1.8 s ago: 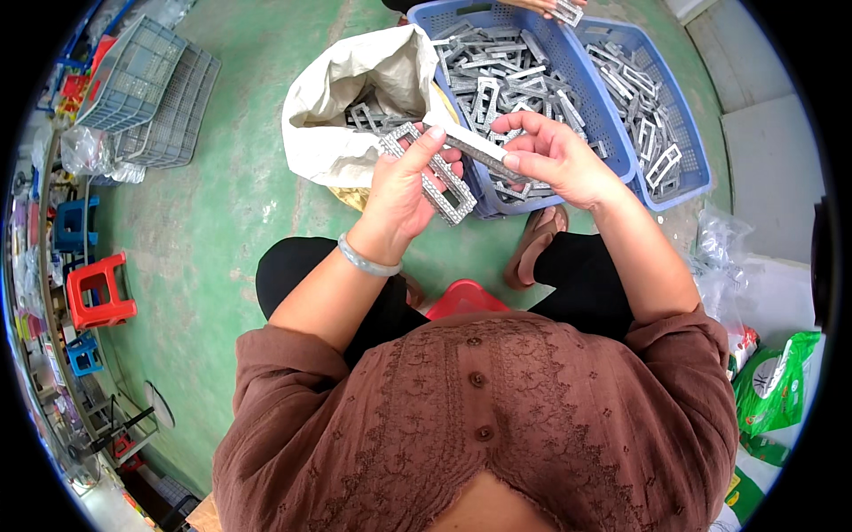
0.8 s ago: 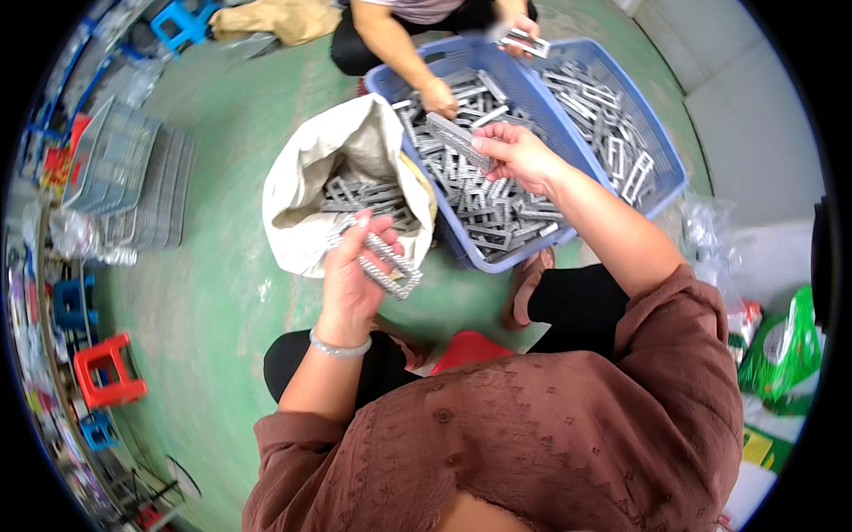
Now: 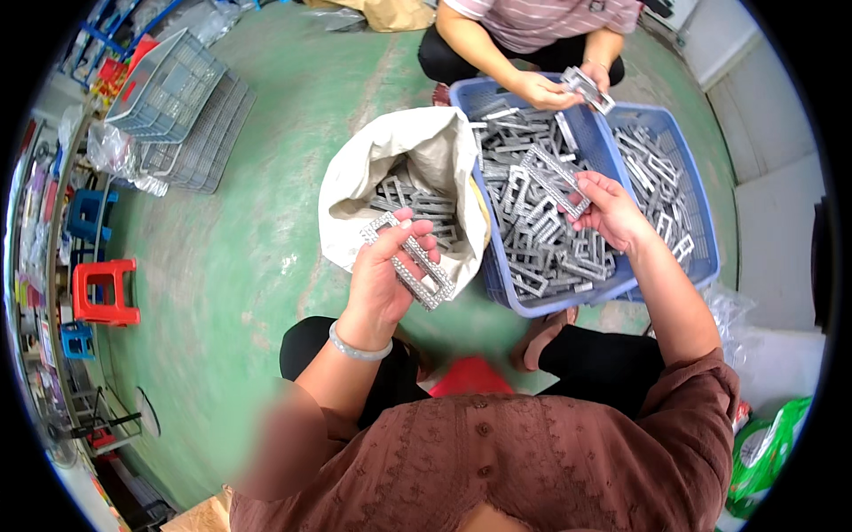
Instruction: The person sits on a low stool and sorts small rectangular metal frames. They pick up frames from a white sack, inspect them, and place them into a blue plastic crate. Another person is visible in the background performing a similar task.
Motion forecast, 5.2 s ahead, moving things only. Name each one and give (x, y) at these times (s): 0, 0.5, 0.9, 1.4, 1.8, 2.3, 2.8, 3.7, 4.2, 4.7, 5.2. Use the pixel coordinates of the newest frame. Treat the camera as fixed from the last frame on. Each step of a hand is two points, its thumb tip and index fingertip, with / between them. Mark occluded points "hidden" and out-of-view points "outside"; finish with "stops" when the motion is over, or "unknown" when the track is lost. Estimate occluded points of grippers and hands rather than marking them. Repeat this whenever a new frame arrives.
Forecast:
rectangular textured metal frame: (407, 261) (296, 221) (294, 195) (297, 200) (300, 199) (301, 200) (303, 196) (305, 196) (305, 208) (385, 273) (437, 272)
rectangular textured metal frame: (555, 181) (470, 98) (443, 83) (464, 90) (466, 81) (450, 97) (445, 117) (447, 89) hidden hidden hidden
left hand: (402, 224)/(408, 214) (272, 200)/(286, 182) (274, 178)/(288, 162) (276, 179)/(290, 165) (279, 177)/(294, 165) (280, 178)/(295, 166) (286, 174)/(300, 163) (291, 171)/(303, 164) (287, 184)/(301, 174) (358, 233)/(376, 215) (433, 232)/(442, 221)
right hand: (581, 179)/(570, 181) (484, 86)/(482, 98) (453, 71)/(453, 82) (477, 78)/(475, 88) (479, 70)/(477, 79) (451, 84)/(453, 90) (466, 115)/(459, 109) (456, 94)/(445, 82) (445, 112)/(436, 99) (564, 221)/(558, 211) (534, 254)/(534, 238)

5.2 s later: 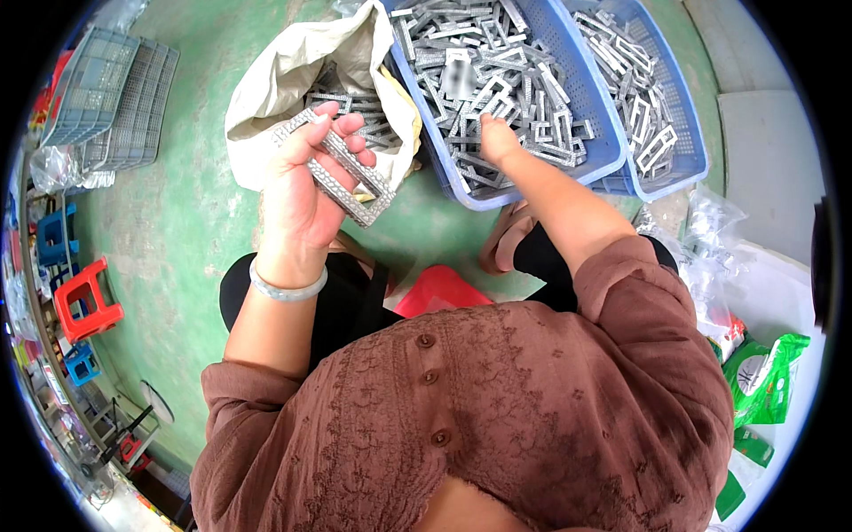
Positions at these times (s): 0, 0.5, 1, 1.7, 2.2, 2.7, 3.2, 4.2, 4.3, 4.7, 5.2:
rectangular textured metal frame: (335, 166) (369, 169) (373, 175) (358, 169) (351, 160) (363, 159) (301, 36) hidden hidden hidden hidden
rectangular textured metal frame: (490, 112) (480, 96) (447, 126) (437, 128) (413, 126) (384, 149) (308, 33) hidden hidden hidden hidden
rectangular textured metal frame: hidden hidden hidden hidden hidden hidden (508, 164) (483, 140) (472, 139) (458, 127) (444, 144)
left hand: (318, 120)/(334, 106) (376, 120)/(378, 112) (361, 120)/(382, 116) (356, 126)/(364, 104) (323, 115)/(349, 85) (335, 100)/(364, 94) (337, 45)/(316, 23) (414, 134)/(434, 126) (402, 135)/(424, 125) (387, 141)/(402, 107) (406, 166)/(358, 71)
right hand: (487, 141)/(485, 124) (524, 99)/(516, 58) (506, 148)/(506, 71) (496, 152)/(473, 92) (468, 181)/(476, 93) (452, 186)/(407, 152) (500, 170)/(502, 149) (519, 160)/(513, 78) (518, 155)/(521, 77) (539, 129)/(523, 86) (528, 178)/(562, 80)

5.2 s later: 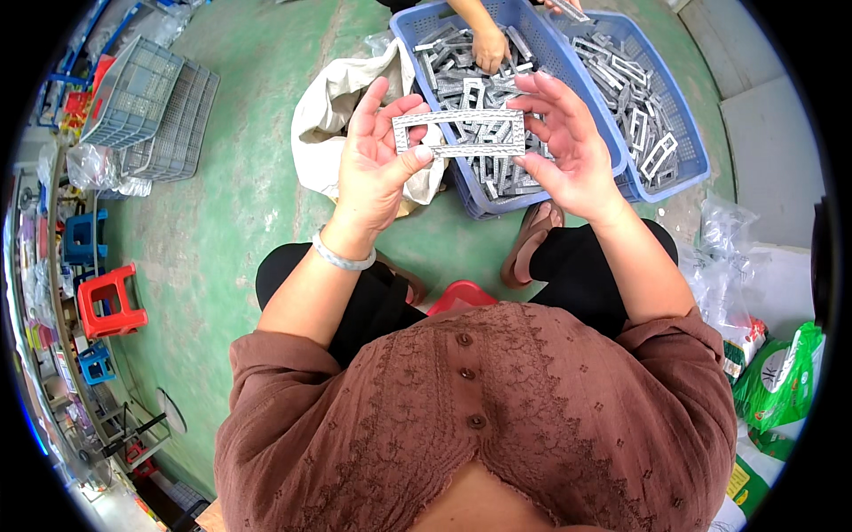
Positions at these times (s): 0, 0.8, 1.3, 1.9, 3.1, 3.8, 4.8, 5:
rectangular textured metal frame: (459, 133) (401, 158) (406, 163) (410, 165) (468, 139) (486, 142) (477, 124) (473, 116)
rectangular textured metal frame: hidden hidden hidden hidden (560, 136) (532, 105) (518, 100) (514, 95)
left hand: (431, 150)/(395, 84) (364, 123)/(406, 115) (388, 131)/(408, 121) (423, 143)/(426, 131) (484, 121)/(480, 117) (493, 113)/(503, 119) (477, 96)/(480, 88) (473, 90)/(479, 80)
right hand: (527, 159)/(538, 77) (559, 121)/(569, 106) (549, 111)/(551, 90) (560, 93)/(565, 70) (572, 142)/(559, 124) (560, 96)/(554, 81) (549, 121)/(551, 74) (546, 124)/(550, 79)

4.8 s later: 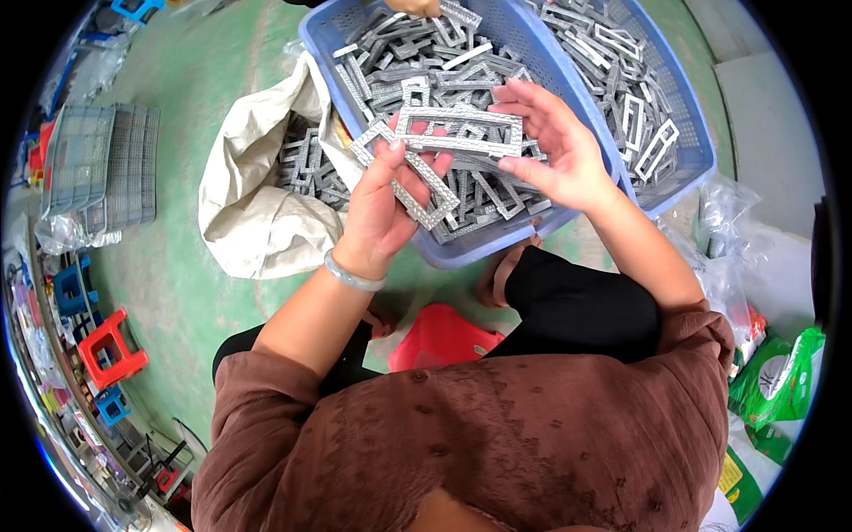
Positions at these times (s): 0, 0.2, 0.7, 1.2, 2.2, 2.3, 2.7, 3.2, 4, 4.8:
rectangular textured metal frame: (406, 174) (396, 168) (411, 194) (398, 190) (412, 190) (411, 187) (405, 181) (252, 121) hidden hidden
rectangular textured metal frame: (459, 133) (451, 131) (420, 187) (403, 185) (415, 186) (413, 183) (408, 179) (258, 121) hidden hidden
rectangular textured metal frame: hidden hidden hidden (481, 156) (458, 156) (455, 158) (447, 167) (286, 156) hidden hidden
left hand: (398, 139)/(408, 114) (389, 134)/(402, 107) (383, 149)/(415, 138) (372, 144)/(414, 136) (395, 134)/(418, 137) (395, 134)/(416, 136) (386, 137)/(420, 132) (285, 121)/(278, 102) (369, 162)/(361, 144) (433, 154)/(440, 157)
right hand: (508, 163)/(508, 87) (503, 168)/(502, 110) (471, 208)/(451, 139) (503, 175)/(508, 134) (502, 179)/(488, 172) (501, 179)/(488, 159) (494, 199)/(480, 140) (523, 159)/(519, 133) (510, 166)/(503, 148) (526, 159)/(522, 137)

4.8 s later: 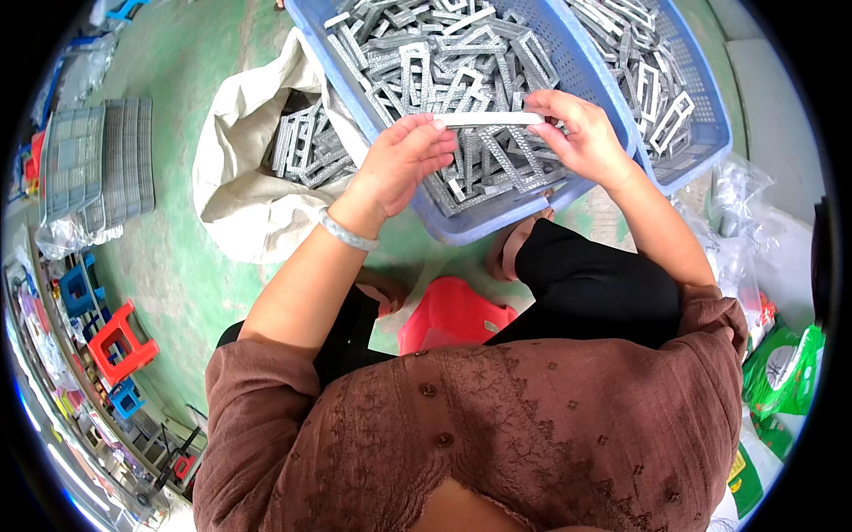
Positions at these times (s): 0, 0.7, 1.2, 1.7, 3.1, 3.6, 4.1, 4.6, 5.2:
rectangular textured metal frame: (489, 120) (467, 92) (395, 111) (400, 211) (273, 314) (218, 242) (224, 257) (229, 274) (224, 281)
rectangular textured metal frame: (511, 156) (499, 155) (535, 133) (534, 51) (339, 227) (333, 131) hidden hidden hidden
left hand: (435, 123)/(442, 125) (410, 94)/(422, 99) (340, 95)/(353, 97) (382, 140)/(404, 125) (272, 301)/(216, 222) (150, 246)/(169, 204) (156, 251)/(160, 216) (163, 263)/(172, 225) (179, 275)/(172, 225)
right hand: (537, 127)/(532, 103) (507, 156)/(491, 149) (554, 131)/(526, 122) (601, 77)/(520, 14) (457, 331)/(400, 68) (371, 153)/(350, 94) (235, 249)/(247, 171) (297, 333)/(267, 224) (294, 327)/(266, 249)

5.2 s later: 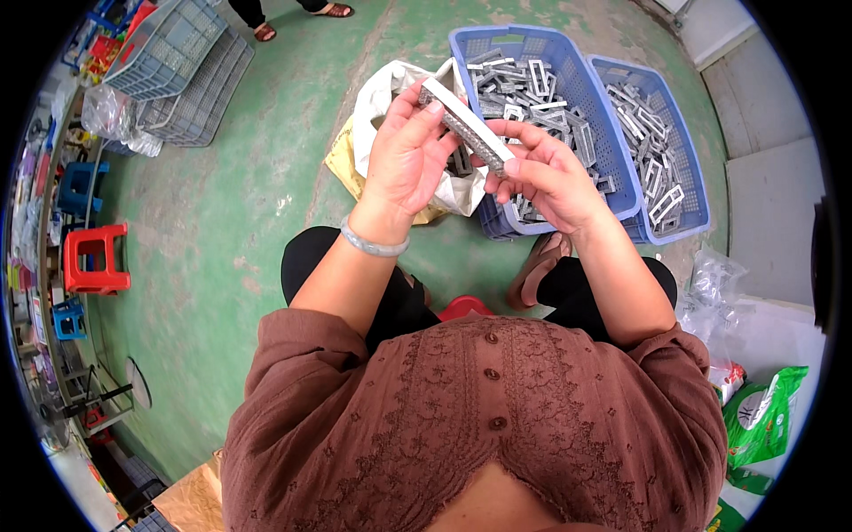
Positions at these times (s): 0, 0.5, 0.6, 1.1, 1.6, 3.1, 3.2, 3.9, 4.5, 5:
rectangular textured metal frame: (466, 125) (470, 134) (470, 134) (471, 136) (471, 137) (488, 127) (489, 127) (486, 131) (485, 148) (485, 149)
left hand: (432, 105)/(436, 83) (442, 102)/(437, 85) (442, 103)/(439, 84) (442, 104)/(439, 86) (441, 108)/(439, 88) (448, 131)/(448, 70) (448, 132)/(448, 69) (436, 111)/(454, 85) (452, 115)/(481, 95) (451, 116)/(484, 100)
right hand: (509, 163)/(488, 131) (524, 157)/(485, 147) (523, 158)/(484, 147) (525, 154)/(479, 148) (526, 156)/(481, 150) (528, 173)/(547, 100) (528, 173)/(547, 100) (508, 185)/(554, 124) (484, 208)/(529, 142) (482, 214)/(529, 140)

